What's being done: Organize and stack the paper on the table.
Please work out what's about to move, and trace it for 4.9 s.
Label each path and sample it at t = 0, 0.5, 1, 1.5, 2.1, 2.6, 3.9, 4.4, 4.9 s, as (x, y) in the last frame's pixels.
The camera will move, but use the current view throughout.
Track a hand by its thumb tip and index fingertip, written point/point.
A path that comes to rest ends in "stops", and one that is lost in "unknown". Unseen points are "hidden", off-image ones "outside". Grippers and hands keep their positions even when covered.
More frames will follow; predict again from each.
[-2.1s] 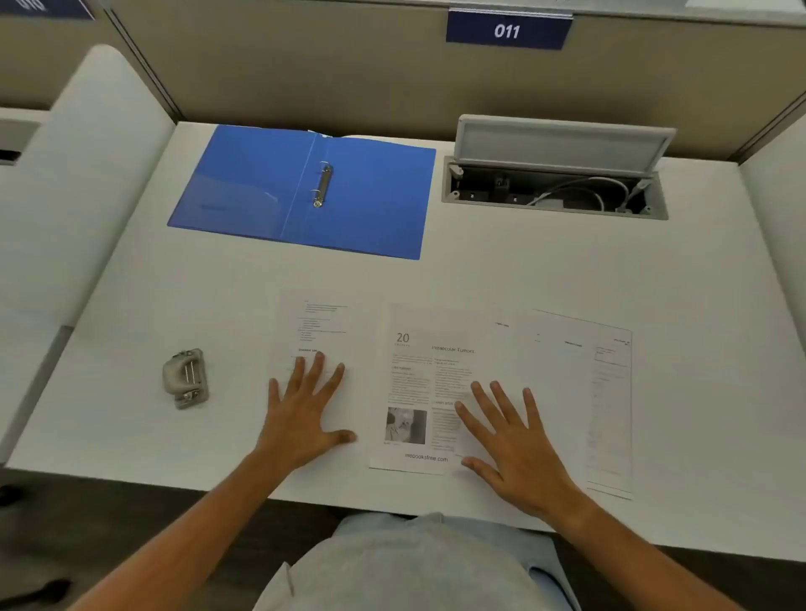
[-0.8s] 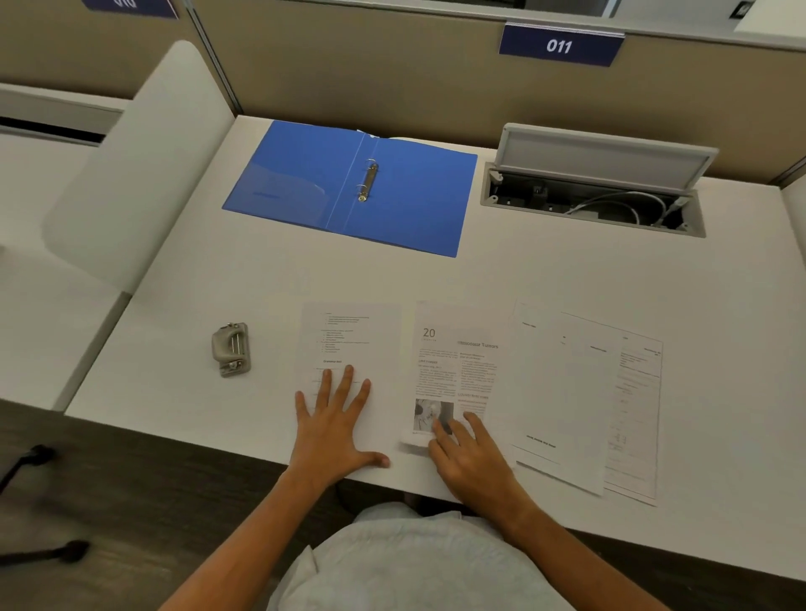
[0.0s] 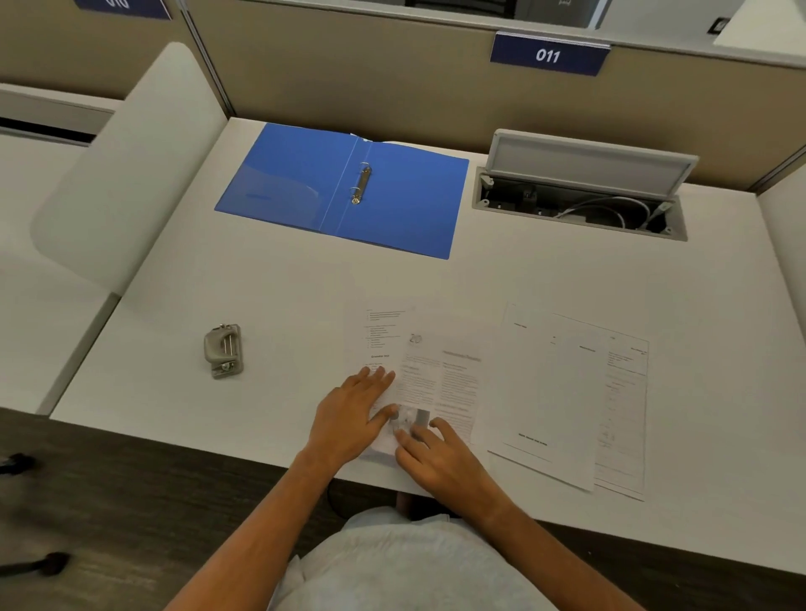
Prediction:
article sheet with photo and number 20: (438, 391) (423, 381) (431, 382) (416, 385) hidden hidden hidden hidden hidden
mostly blank white sheet: (549, 396) (545, 395) (540, 391) (473, 381) (470, 380) (470, 380) hidden hidden hidden
printed exam sheet with border: (623, 411) (623, 411) (623, 411) (623, 411) (597, 395) (585, 382) (470, 364) (466, 366) (462, 369)
left hand: (397, 403)/(390, 370) (393, 424)/(384, 384) (400, 424)/(393, 379) (417, 391)/(415, 360) (421, 417)/(413, 382) (423, 414)/(418, 374) (412, 366)/(398, 346) (416, 369)/(396, 352) (426, 381)/(406, 356)
right hand: (414, 453)/(407, 445) (484, 446)/(496, 413) (511, 445)/(507, 437) (448, 450)/(443, 441) (546, 466)/(567, 431) (582, 450)/(576, 421) (524, 384)/(517, 387) (513, 388)/(507, 394) (488, 400)/(500, 397)

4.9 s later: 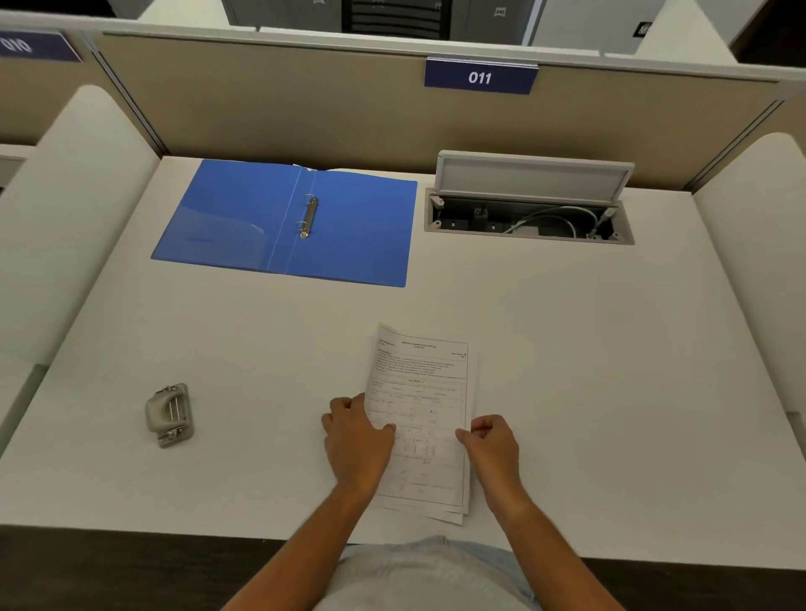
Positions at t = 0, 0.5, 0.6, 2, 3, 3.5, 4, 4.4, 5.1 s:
printed exam sheet with border: (421, 418) (433, 433) (436, 430) (461, 443) (482, 430) (489, 426) (489, 464) (502, 442) (477, 412)
left hand: (391, 422)/(369, 397) (407, 423)/(398, 414) (406, 425)/(397, 416) (413, 426)/(394, 398) (418, 414)/(407, 410) (439, 428)/(431, 402) (433, 427)/(424, 420) (448, 428)/(445, 411) (411, 381)/(416, 371)
right hand: (457, 434)/(469, 428) (448, 435)/(458, 414) (452, 435)/(464, 415) (523, 445)/(533, 433) (485, 425)/(496, 398) (491, 432)/(507, 413) (500, 441)/(495, 429) (493, 433)/(505, 419) (511, 410)/(504, 389)

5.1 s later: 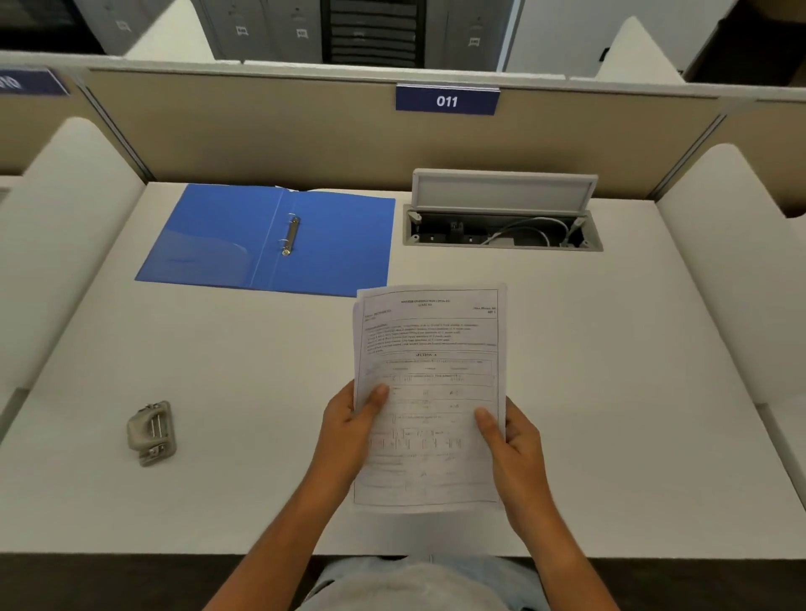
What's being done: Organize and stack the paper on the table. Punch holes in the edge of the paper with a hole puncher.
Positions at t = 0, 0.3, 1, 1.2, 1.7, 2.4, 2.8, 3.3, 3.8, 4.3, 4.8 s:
printed exam sheet with border: (429, 397) (416, 397) (425, 381) (437, 396) (433, 430) (435, 436) (439, 423) (445, 429) (449, 432) (463, 405) (462, 409)
grey metal hole puncher: (151, 433) (151, 433) (151, 433) (151, 433) (151, 433) (151, 433) (151, 433) (151, 433) (151, 433) (155, 426) (258, 406)
left hand: (384, 383)/(390, 374) (362, 372)/(363, 361) (354, 370)/(356, 354) (363, 383)/(367, 367) (370, 425)/(373, 411) (368, 431)/(367, 410) (364, 410)/(360, 406) (359, 409)/(370, 404) (365, 382)/(354, 344) (166, 415)/(142, 444) (250, 374)/(251, 391)
right hand: (481, 408)/(475, 388) (479, 400)/(468, 385) (523, 408)/(534, 373) (498, 423)/(509, 404) (493, 448)/(491, 436) (495, 450)/(495, 434) (521, 446)/(525, 439) (522, 432)/(521, 420) (483, 399)/(469, 397) (504, 406)/(505, 389) (503, 406)/(500, 389)

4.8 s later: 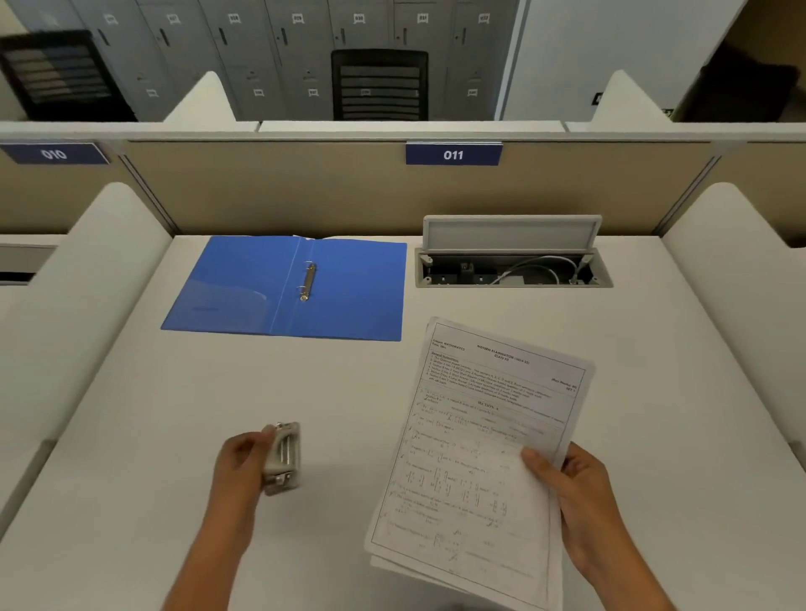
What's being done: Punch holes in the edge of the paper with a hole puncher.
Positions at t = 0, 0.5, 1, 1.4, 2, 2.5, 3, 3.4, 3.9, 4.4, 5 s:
printed exam sheet with border: (485, 456) (486, 469) (480, 469) (477, 471) (478, 470) (491, 468) (508, 464) (516, 462) (526, 465) (534, 466) (542, 469)
grey metal hole puncher: (282, 457) (365, 446) (368, 448) (372, 448) (378, 451) (386, 436) (397, 434) (399, 431) (404, 430) (411, 434) (415, 434)
left hand: (274, 425)/(273, 441) (354, 407)/(350, 408) (361, 408)/(353, 405) (368, 411)/(359, 407) (377, 411)/(366, 408) (412, 482)/(395, 416) (421, 487)/(408, 411) (426, 484)/(408, 409) (425, 483)/(411, 405) (428, 487)/(418, 407) (438, 488)/(424, 410)
right hand: (527, 453)/(522, 434) (535, 452)/(531, 428) (529, 447)/(527, 423) (526, 448)/(525, 424) (527, 440)/(526, 416) (544, 434)/(541, 412) (563, 432)/(558, 410) (572, 428)/(566, 404) (583, 429)/(576, 402) (590, 430)/(581, 403) (596, 430)/(587, 406)

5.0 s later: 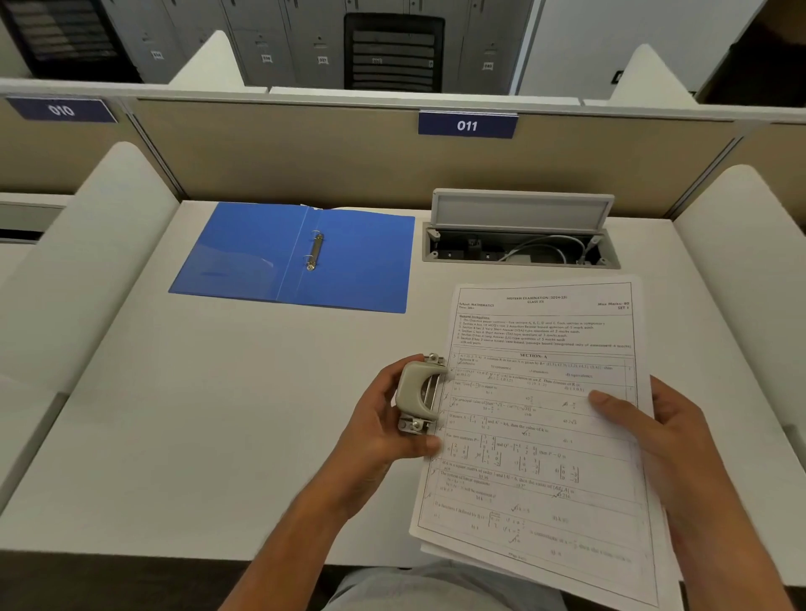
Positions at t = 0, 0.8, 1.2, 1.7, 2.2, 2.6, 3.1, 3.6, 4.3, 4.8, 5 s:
printed exam sheet with border: (542, 431) (542, 431) (554, 425) (556, 420) (560, 416) (558, 413) (561, 417) (568, 424) (571, 428) (575, 430) (579, 428)
grey metal hole puncher: (421, 393) (422, 390) (423, 385) (423, 385) (429, 387) (431, 386) (433, 386) (439, 396) (441, 404) (447, 397) (449, 398)
left hand: (440, 445)/(429, 373) (443, 437)/(409, 383) (441, 440)/(414, 371) (445, 440)/(412, 369) (445, 440)/(417, 371) (446, 439)/(419, 369) (455, 438)/(420, 370) (427, 382)/(422, 358) (431, 379)/(432, 371) (468, 446)/(443, 372) (469, 451)/(445, 368)
right hand: (597, 396)/(590, 372) (600, 396)/(597, 371) (612, 401)/(608, 375) (615, 396)/(613, 368) (616, 391)/(615, 361) (615, 388)/(613, 358) (604, 414)/(610, 367) (599, 417)/(607, 374) (607, 421)/(609, 382) (613, 418)/(613, 378) (618, 417)/(617, 377)

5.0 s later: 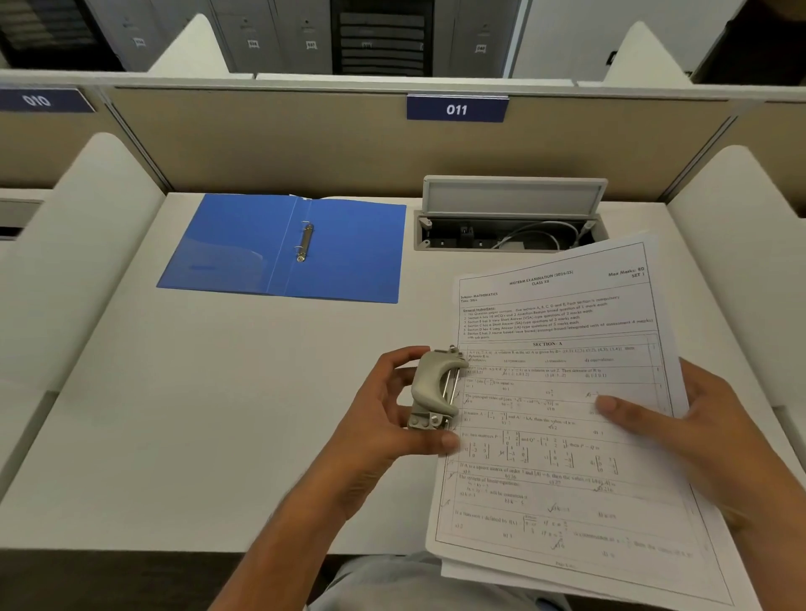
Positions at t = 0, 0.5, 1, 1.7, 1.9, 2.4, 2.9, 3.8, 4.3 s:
printed exam sheet with border: (567, 416) (592, 421) (586, 416) (581, 415) (577, 414) (559, 408) (534, 417) (537, 412) (541, 411)
grey metal hole puncher: (437, 388) (454, 392) (445, 385) (449, 387) (452, 386) (435, 380) (422, 388) stops
left hand: (457, 441)/(432, 358) (478, 452)/(452, 363) (472, 447)/(446, 360) (463, 441)/(447, 360) (460, 440)/(449, 359) (433, 382)/(423, 340) (408, 367)/(425, 365) (407, 365)/(432, 370) (414, 365)/(441, 370)
right hand: (605, 404)/(605, 363) (633, 409)/(626, 368) (634, 409)/(626, 365) (626, 408)/(620, 363) (622, 407)/(616, 362) (602, 410)/(603, 364) (571, 414)/(577, 379) (579, 407)/(581, 373) (577, 407)/(582, 373)

